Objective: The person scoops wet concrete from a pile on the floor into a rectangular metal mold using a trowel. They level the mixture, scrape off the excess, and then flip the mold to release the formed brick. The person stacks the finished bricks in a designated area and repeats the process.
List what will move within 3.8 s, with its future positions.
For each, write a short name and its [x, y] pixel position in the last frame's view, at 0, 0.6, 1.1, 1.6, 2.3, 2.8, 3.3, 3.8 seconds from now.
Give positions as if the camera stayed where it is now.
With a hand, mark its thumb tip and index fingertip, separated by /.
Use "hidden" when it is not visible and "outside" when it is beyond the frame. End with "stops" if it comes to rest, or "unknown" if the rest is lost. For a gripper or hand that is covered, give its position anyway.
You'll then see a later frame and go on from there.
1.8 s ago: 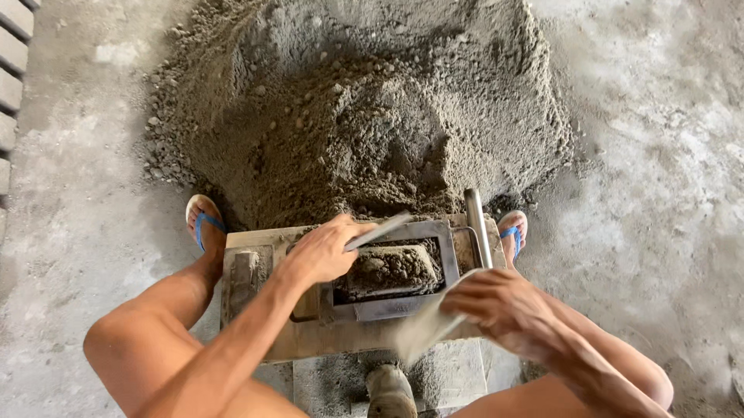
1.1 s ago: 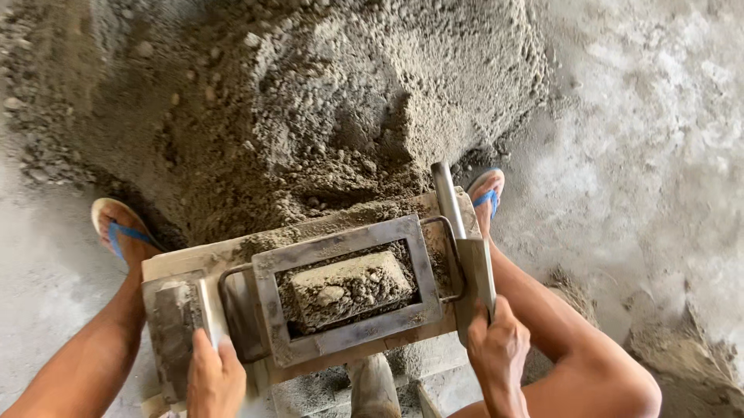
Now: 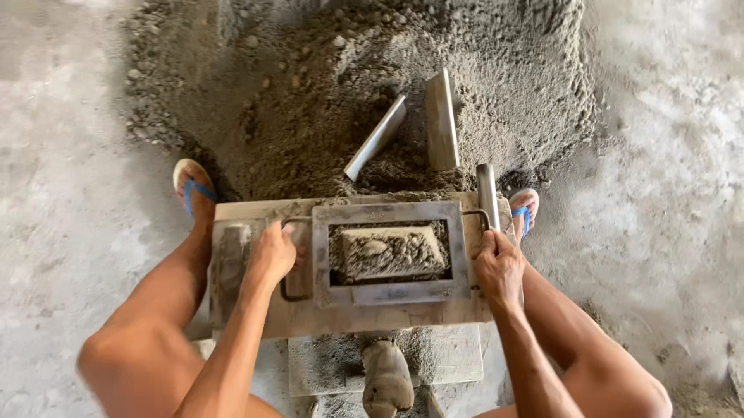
wooden tamping block with handle: [203, 347] [203, 347] [177, 378] [209, 265] [417, 236] [404, 246] [399, 249] [394, 254]
steel pipe: [488, 203] [488, 203] [488, 203] [488, 203] [502, 235] [537, 230] [493, 280] [480, 284]
left hand: [288, 234]/[291, 243] [150, 356]/[132, 357] [186, 385]/[163, 375] [231, 267]/[216, 225] [466, 269]/[435, 234] [438, 278]/[431, 232] [361, 301]/[354, 227] [356, 297]/[352, 229]
right hand: [487, 240]/[481, 241] [99, 316]/[111, 318] [87, 381]/[103, 377] [503, 211]/[507, 210] [495, 225]/[506, 226] [556, 211]/[533, 223] [479, 282]/[475, 290] [462, 299]/[458, 301]

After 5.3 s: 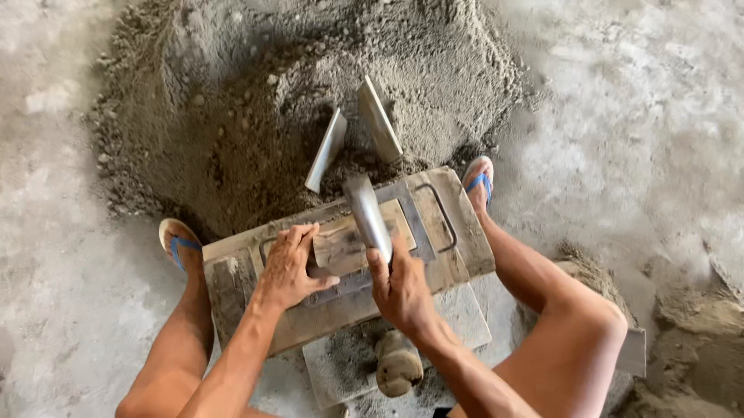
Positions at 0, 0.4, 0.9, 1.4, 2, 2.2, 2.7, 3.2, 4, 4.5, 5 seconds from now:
wooden tamping block with handle: [358, 240] [361, 239] [361, 240] [164, 276] outside outside stops
steel pipe: [378, 238] [445, 264] [433, 223] stops
flat steel leveling trowel: [631, 352] [631, 352] [631, 352] [631, 352] [631, 352] [631, 352] [631, 352] [631, 352] outside [545, 403] [687, 399]
left hand: [336, 288]/[317, 234] [375, 267]/[352, 225] [376, 262]/[365, 232] [178, 331]/[133, 297] outside [138, 389]/[113, 391] [359, 249]/[359, 216] [447, 240]/[422, 207] [713, 397]/[702, 384] [726, 392]/[709, 377] [739, 352]/[734, 331]
right hand: [364, 256]/[372, 272] [425, 226]/[427, 257] [412, 234]/[397, 220] [190, 310]/[153, 276] outside outside [379, 238]/[391, 203] [527, 260]/[518, 239] outside [555, 392]/[545, 409] [676, 412]/outside

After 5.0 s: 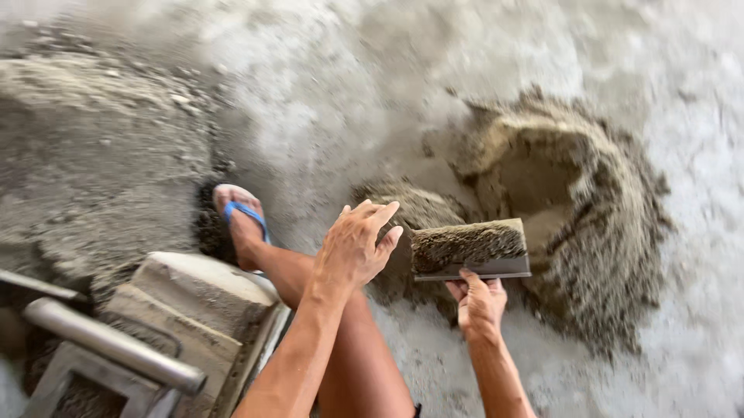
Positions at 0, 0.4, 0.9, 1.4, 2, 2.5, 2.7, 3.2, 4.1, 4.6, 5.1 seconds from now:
flat steel leveling trowel: [470, 251] [168, 314] outside outside outside outside outside outside outside outside outside
left hand: [397, 236]/[395, 212] [63, 367]/[56, 332] outside outside outside outside outside outside outside outside outside
right hand: [462, 276]/[476, 272] [257, 304]/[260, 289] outside outside [64, 406]/[65, 346] outside/[17, 400] [64, 397]/[72, 359] outside/[72, 413] [73, 379]/[85, 328] [62, 382]/[67, 359] [87, 405]/[90, 369]

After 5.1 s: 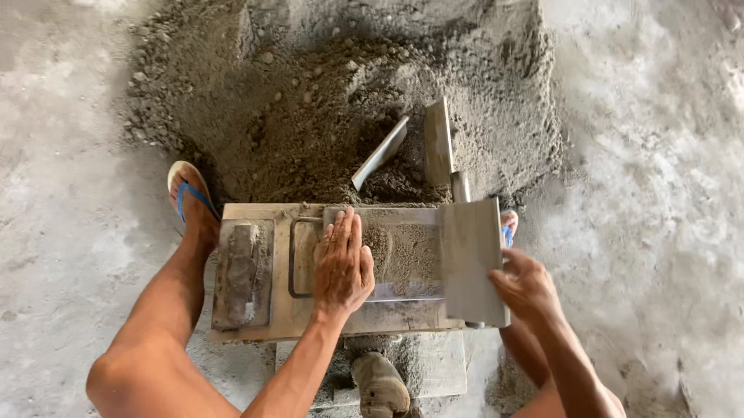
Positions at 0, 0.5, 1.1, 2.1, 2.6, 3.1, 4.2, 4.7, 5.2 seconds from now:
steel pipe: [460, 189] [460, 189] [460, 189] [460, 189] [460, 189] [475, 253] [512, 288] [447, 316] [463, 293]
flat steel leveling trowel: [473, 262] [329, 227] [724, 412] hidden hidden hidden hidden hidden hidden
dark metal press lid with handle: [243, 274] [243, 274] [243, 274] [243, 274] [248, 261] [396, 256] [403, 249] [397, 261] [396, 260]
left hand: [367, 254]/[360, 223] [302, 222]/[318, 178] [692, 395]/[688, 381] [402, 248]/[400, 236] [268, 259]/[239, 272] [417, 282]/[398, 248] [446, 277]/[420, 238] [386, 298]/[374, 235] [388, 300]/[372, 239]
right hand: [483, 273]/[489, 254] [337, 251]/[339, 242] outside [443, 274]/[441, 260] [406, 281]/[406, 263] [502, 276]/[486, 283] [499, 290]/[499, 267] [425, 265]/[415, 290] [436, 249]/[429, 271]

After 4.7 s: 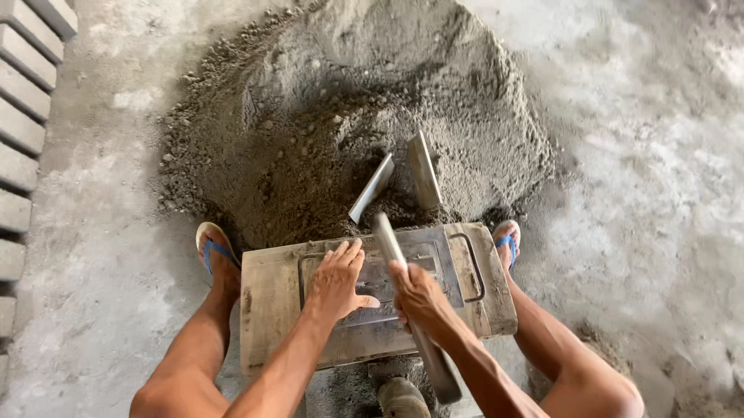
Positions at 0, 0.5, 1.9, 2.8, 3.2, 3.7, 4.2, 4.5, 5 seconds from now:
rectangular metal mold with handles: [389, 275] [389, 275] [389, 275] [389, 275] [389, 275] [395, 286] [390, 236] [399, 302] outside
steel pipe: [416, 308] [423, 284] [416, 308] [505, 282] [485, 261] stops
dark metal press lid with handle: [389, 274] [387, 273] [388, 274] [391, 272] [391, 272] [394, 287] [390, 238] [398, 304] outside
left hand: [380, 307]/[362, 253] [379, 308]/[360, 256] [379, 309]/[361, 252] [294, 269]/[290, 294] [287, 198]/[314, 221] [314, 269]/[314, 282] [311, 231]/[312, 250] [355, 233]/[337, 247] [332, 394]/[327, 415]
right hand: [398, 268]/[395, 293] [403, 253]/[404, 274] [403, 282]/[404, 299] [494, 264]/[499, 252] [478, 256]/[493, 261] [462, 245]/[457, 245] [443, 193]/[438, 193] [488, 317]/[480, 315] [516, 363]/[513, 394]

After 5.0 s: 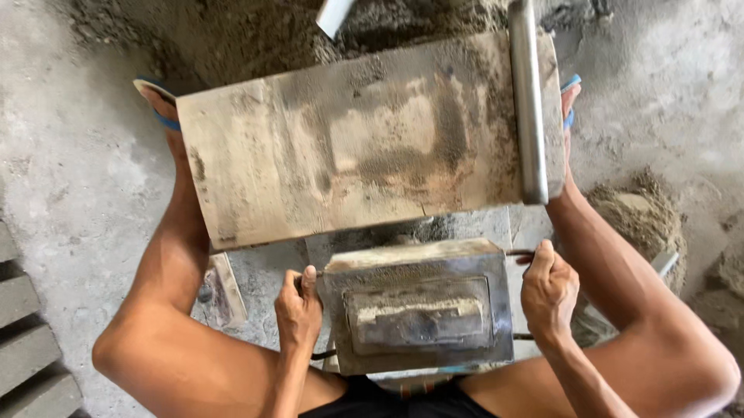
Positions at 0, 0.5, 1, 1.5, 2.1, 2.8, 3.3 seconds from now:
rectangular metal mold with handles: [418, 311] [406, 253] [393, 242] stops
dark metal press lid with handle: [418, 318] [415, 329] [422, 307] [426, 318] [209, 175] [216, 173] [216, 173]
freshly formed concrete brick: hidden [412, 278] [412, 278] [412, 278] [412, 278] [412, 278] [415, 296]
left hand: [311, 271]/[309, 287] [335, 242]/[330, 246] [461, 370]/[433, 318] [457, 362]/[439, 316] [238, 176]/[208, 166] [291, 262]/[326, 257] [320, 267]/[354, 264]
right hand: [544, 241]/[532, 276] [484, 226]/[480, 232] [497, 346]/[489, 311] [487, 368]/[482, 328] [215, 146]/[191, 132] [526, 246]/[499, 244] [487, 258]/[447, 260]

